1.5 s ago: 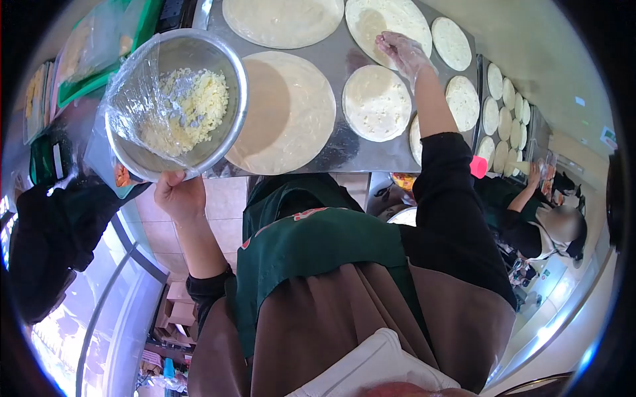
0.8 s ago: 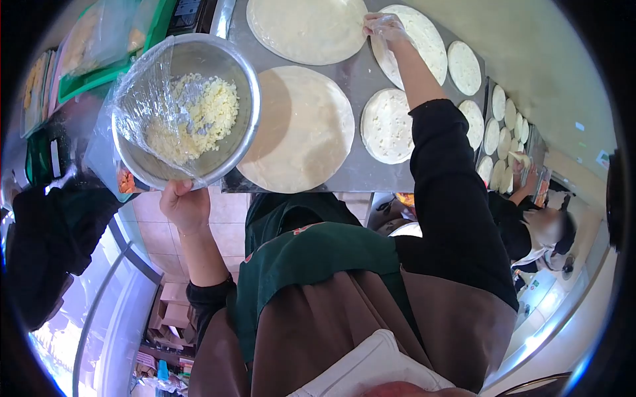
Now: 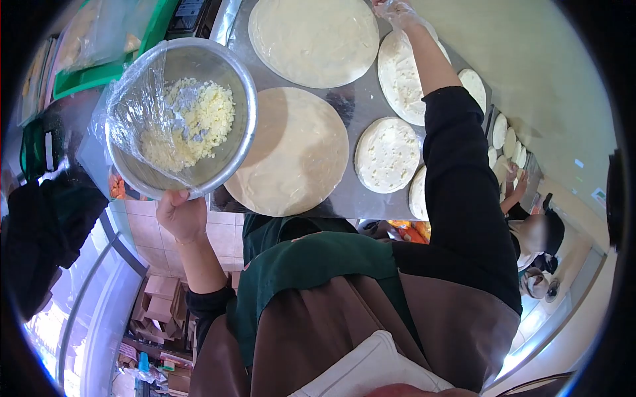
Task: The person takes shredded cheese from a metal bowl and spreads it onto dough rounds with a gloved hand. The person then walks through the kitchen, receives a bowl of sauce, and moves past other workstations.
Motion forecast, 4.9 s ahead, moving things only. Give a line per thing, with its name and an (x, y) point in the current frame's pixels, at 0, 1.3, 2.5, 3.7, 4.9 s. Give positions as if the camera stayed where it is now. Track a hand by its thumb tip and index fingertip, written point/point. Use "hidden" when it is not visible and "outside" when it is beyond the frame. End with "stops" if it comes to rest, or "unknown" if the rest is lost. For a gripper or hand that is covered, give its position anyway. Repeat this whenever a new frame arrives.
left hand: (178, 201)/(175, 169) (176, 193)/(177, 184) (175, 194)/(174, 189) (179, 203)/(172, 172) (178, 199)/(174, 182)
right hand: outside outside outside outside (391, 90)/(388, 85)

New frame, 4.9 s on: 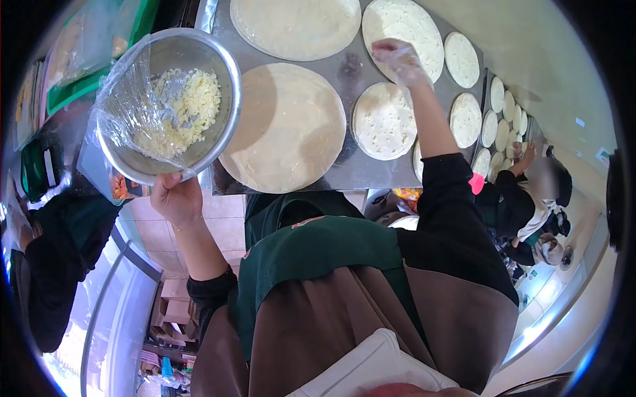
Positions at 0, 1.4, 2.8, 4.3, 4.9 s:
metal bowl of shredded cheese with plastic wrap: (168, 106) (237, 80) (242, 61) (145, 129) (141, 138)
left hand: (171, 175)/(166, 158) (223, 133)/(218, 102) (237, 108)/(199, 74) (155, 190)/(147, 170) (153, 200)/(145, 181)
right hand: (378, 50)/(374, 46) (309, 35)/(293, 25) (271, 46)/(263, 42) outside outside

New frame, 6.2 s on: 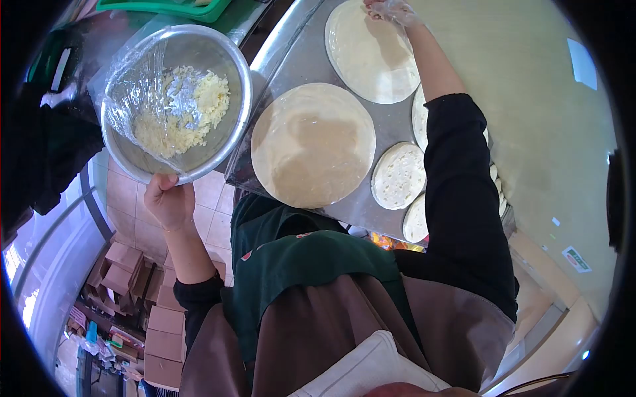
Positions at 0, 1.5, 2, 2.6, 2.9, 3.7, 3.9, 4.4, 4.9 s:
metal bowl of shredded cheese with plastic wrap: (177, 104) (172, 124) (170, 128) (165, 134) (166, 135) (170, 136) (171, 131) (174, 126) (178, 122)
left hand: (168, 181)/(164, 151) (165, 191)/(163, 181) (164, 199)/(163, 178) (161, 208)/(158, 180) (160, 209)/(156, 180) (163, 211)/(161, 181) (165, 207)/(161, 178) (164, 203)/(160, 172) (167, 202)/(163, 166)
right hand: (370, 5)/(368, 4) (364, 11)/(366, 12) (358, 26)/(357, 23) (361, 51)/(358, 42) (356, 55)/(356, 47) (374, 71)/(371, 68) (371, 72)/(367, 67) (380, 82)/(375, 79) (387, 87)/(383, 82)

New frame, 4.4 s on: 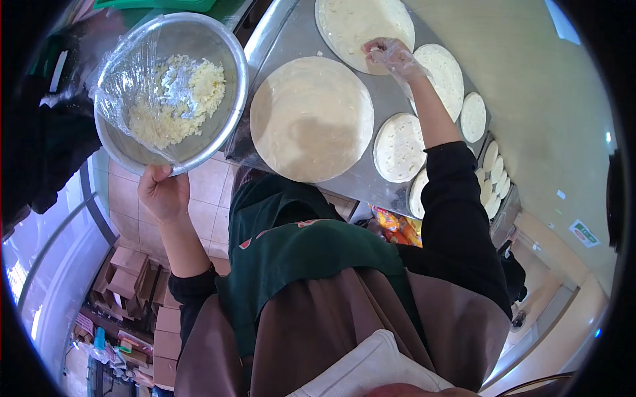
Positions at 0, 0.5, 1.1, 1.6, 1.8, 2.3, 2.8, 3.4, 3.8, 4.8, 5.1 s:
metal bowl of shredded cheese with plastic wrap: (171, 94) (176, 89) (181, 86) (185, 81) (187, 78) (188, 74) (185, 72) (178, 77) (176, 79) stops
left hand: (160, 172)/(156, 141) (163, 170)/(160, 135) (167, 165)/(166, 132) (167, 159)/(165, 133) (170, 158)/(172, 139) (170, 153)/(172, 128) (168, 151)/(170, 133) (163, 156)/(164, 132) (162, 160)/(162, 129) (161, 168)/(159, 132) (164, 161)/(165, 141)
right hand: (372, 52)/(367, 50) (379, 55)/(375, 53) (396, 56)/(394, 56) (393, 63)/(393, 62) (399, 61)/(400, 59) (405, 57)/(404, 55) (394, 53)/(393, 51) (398, 42)/(399, 39) (370, 34)/(370, 29) (392, 39)/(390, 36) (399, 30)/(394, 17)

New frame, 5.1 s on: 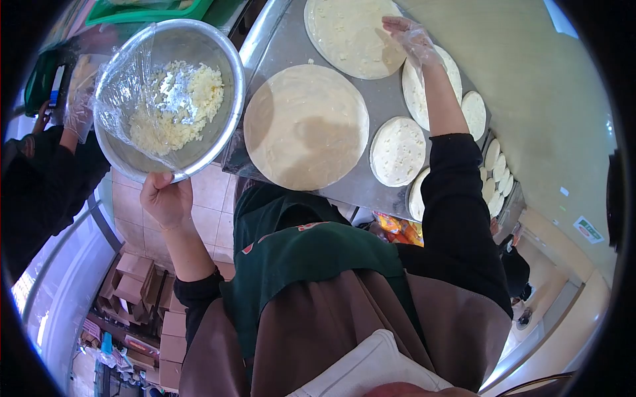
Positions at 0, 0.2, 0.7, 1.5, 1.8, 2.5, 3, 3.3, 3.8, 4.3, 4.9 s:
metal bowl of shredded cheese with plastic wrap: (169, 100) (169, 101) (166, 105) (169, 104) (168, 105) (172, 92) (219, 80) (220, 75) (177, 85) (158, 99) (159, 99)
left hand: (162, 176)/(162, 157) (162, 175)/(161, 156) (161, 182)/(155, 148) (166, 175)/(162, 147) (162, 179)/(160, 149) (163, 153)/(157, 116) (200, 139)/(176, 90) (205, 128)/(184, 86) (165, 147)/(164, 117) (150, 167)/(149, 150) (150, 168)/(149, 143)
right hand: (391, 33)/(386, 20) (391, 22)/(389, 9) (359, 31)/(358, 21) (322, 57)/(323, 51) (332, 29)/(333, 30) outside (253, 81)/(240, 66) (263, 59)/(260, 59) outside (356, 2)/outside (352, 20)/(352, 20)

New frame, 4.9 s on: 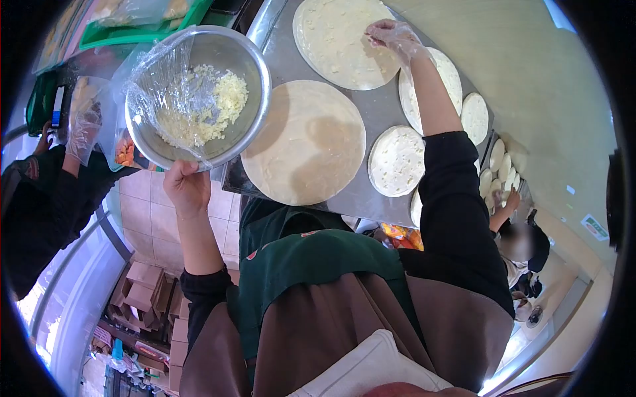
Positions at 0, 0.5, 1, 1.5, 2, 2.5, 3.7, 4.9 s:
metal bowl of shredded cheese with plastic wrap: (198, 98) (203, 97) (206, 98) (205, 97) (205, 97) (206, 97) (215, 91) (219, 86)
left hand: (188, 164)/(186, 140) (196, 164)/(192, 142) (197, 165)/(195, 141) (195, 167)/(193, 138) (196, 167)/(194, 140) (200, 164)/(197, 140) (203, 167)/(200, 123) (200, 157)/(204, 123)
right hand: (368, 31)/(368, 31) (389, 28)/(388, 28) (394, 29)/(394, 23) (392, 30)/(390, 25) (388, 13)/(384, 10) (367, 4)/outside (410, 47)/(410, 43) (406, 66)/(403, 62)

